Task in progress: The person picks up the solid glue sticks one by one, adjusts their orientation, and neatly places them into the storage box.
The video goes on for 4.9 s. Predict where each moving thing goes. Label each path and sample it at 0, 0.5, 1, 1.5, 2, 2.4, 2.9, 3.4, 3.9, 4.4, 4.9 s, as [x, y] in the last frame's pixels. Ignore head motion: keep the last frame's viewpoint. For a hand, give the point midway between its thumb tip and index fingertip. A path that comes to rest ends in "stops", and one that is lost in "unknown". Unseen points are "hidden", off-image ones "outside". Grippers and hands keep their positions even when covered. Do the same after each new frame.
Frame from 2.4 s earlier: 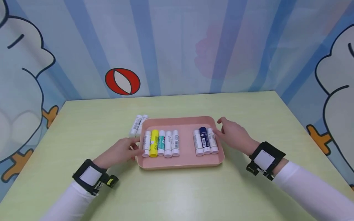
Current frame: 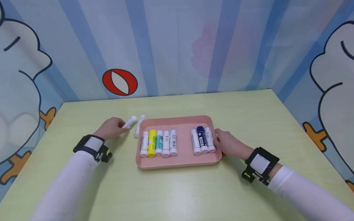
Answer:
white glue stick: [128, 125] [128, 120] [157, 125] [170, 132] [171, 136] [171, 137] [187, 130] [190, 131] [187, 136] [187, 138] [188, 140]
left hand: [131, 126] [131, 122] [155, 127] [167, 132] [169, 136] [163, 138] [142, 134] [144, 138] stops
right hand: [209, 135] [211, 126] [185, 116] [171, 129] [175, 137] [179, 138] [192, 134] [192, 134] [188, 139] [186, 143] [187, 145]

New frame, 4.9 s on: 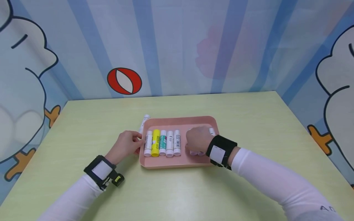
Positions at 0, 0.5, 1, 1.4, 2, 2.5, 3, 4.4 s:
left hand: [147, 138] [147, 138] [147, 138] [147, 138] [145, 135] [139, 115] [142, 121] unknown
right hand: [190, 145] [197, 132] [217, 131] [213, 134] stops

